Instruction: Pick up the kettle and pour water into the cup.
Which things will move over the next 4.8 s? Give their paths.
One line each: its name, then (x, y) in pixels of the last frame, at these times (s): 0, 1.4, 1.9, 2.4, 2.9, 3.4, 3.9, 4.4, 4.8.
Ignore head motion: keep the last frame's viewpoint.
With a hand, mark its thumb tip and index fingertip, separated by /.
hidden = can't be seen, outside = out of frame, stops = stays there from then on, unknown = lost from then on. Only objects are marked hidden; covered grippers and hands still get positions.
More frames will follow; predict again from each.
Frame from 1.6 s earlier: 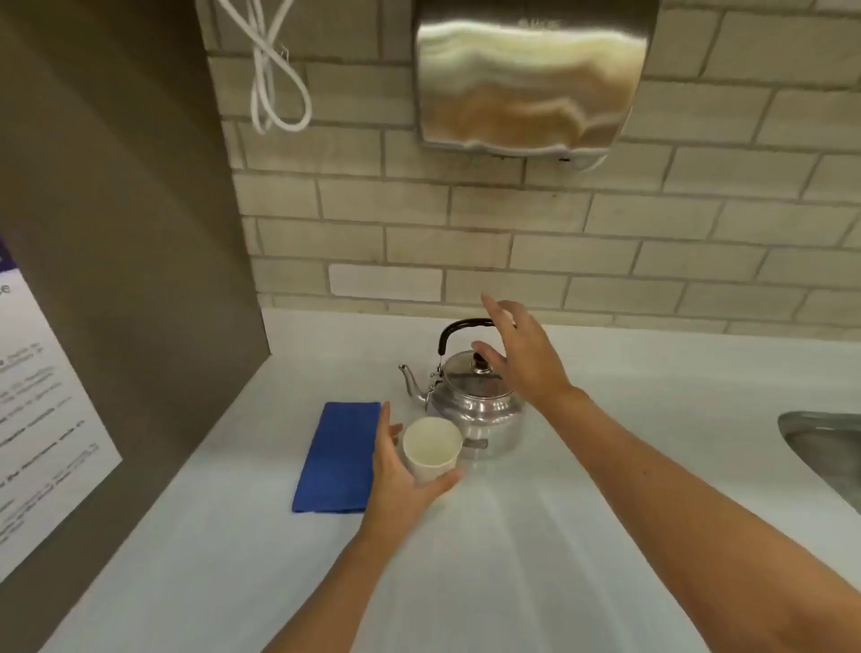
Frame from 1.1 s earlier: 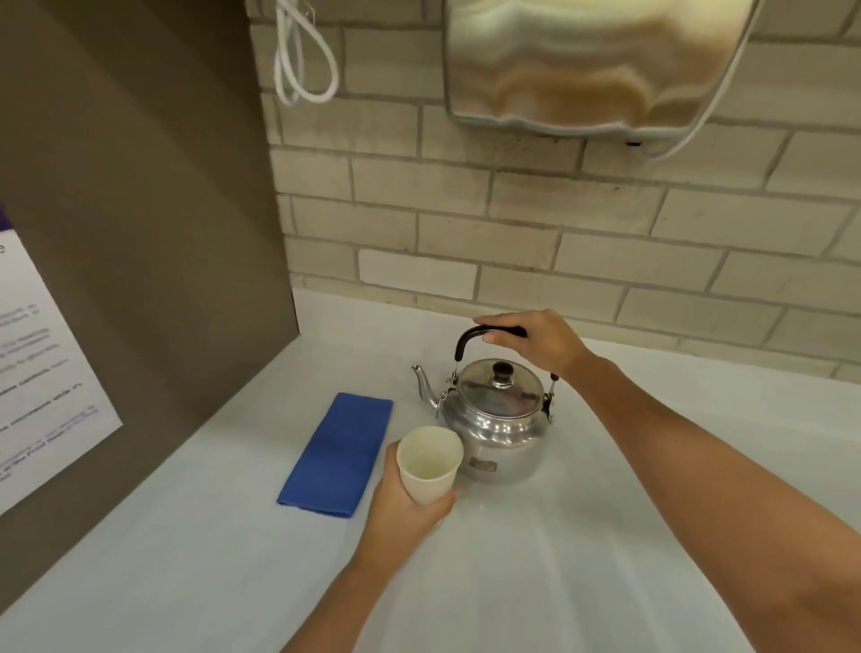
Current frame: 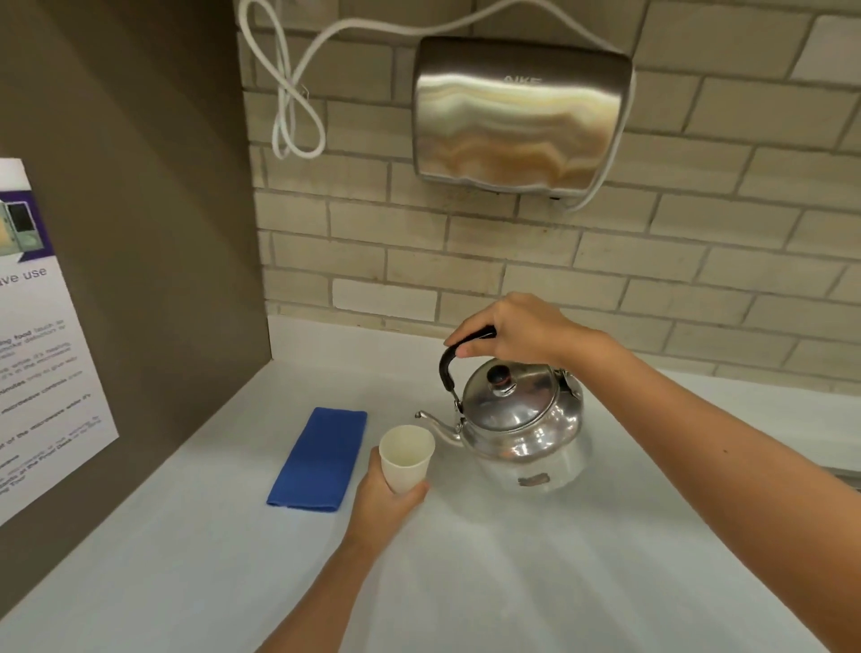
silver kettle with black handle: (519, 425) (554, 427) (556, 421) (557, 422) (559, 417) (559, 411) (560, 409) (558, 411) (551, 418)

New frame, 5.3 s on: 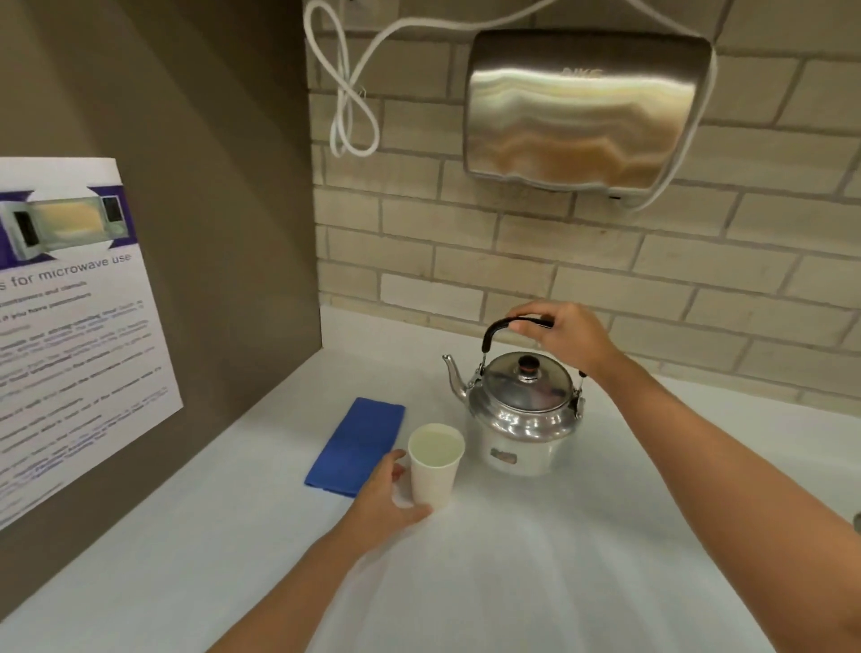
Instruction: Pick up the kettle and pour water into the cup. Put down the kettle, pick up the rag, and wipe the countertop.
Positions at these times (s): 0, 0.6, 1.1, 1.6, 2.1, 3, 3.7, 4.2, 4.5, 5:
silver kettle with black handle: (523, 413) (487, 421) stops
folded blue rag: (357, 446) (357, 446) (367, 448) (359, 450) (332, 491) (357, 646) (605, 560) (609, 580) (422, 643) (425, 628)
left hand: (433, 505)/(407, 449) (445, 493)/(426, 453) (367, 414)/(372, 397) (377, 439)/(387, 415) (355, 475)/(363, 443) (386, 616)/(364, 561) (640, 552)/(635, 514) (640, 572)/(634, 532) (452, 619)/(454, 563) (456, 605)/(448, 551)
right hand: (510, 323)/(506, 317) (477, 340)/(475, 336) (519, 398)/(527, 369) (541, 544)/(546, 511) (535, 555)/(538, 522) (602, 571)/(589, 533) (702, 548)/(701, 512) (684, 541)/(688, 513) (555, 545)/(554, 515) (542, 555)/(541, 528)

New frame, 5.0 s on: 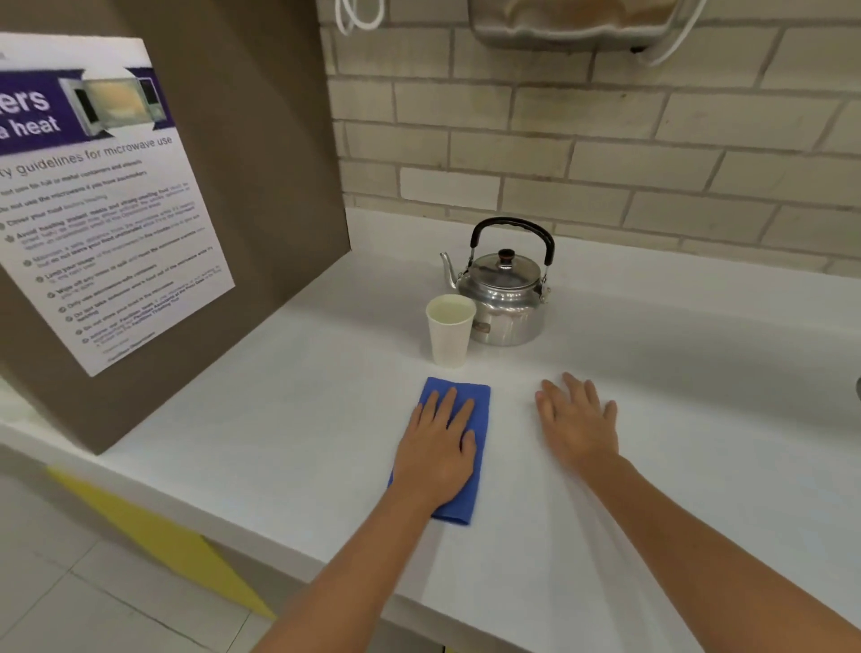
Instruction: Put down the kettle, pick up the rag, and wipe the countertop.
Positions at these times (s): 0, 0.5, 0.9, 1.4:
folded blue rag: (444, 448) (381, 392) (320, 363) (389, 337)
left hand: (467, 427)/(462, 393) (400, 371)/(394, 343) (338, 345)/(338, 321) (406, 325)/(412, 303)
right hand: (543, 396)/(546, 381) (528, 384)/(532, 369) (526, 372)/(537, 363) (524, 366)/(537, 358)

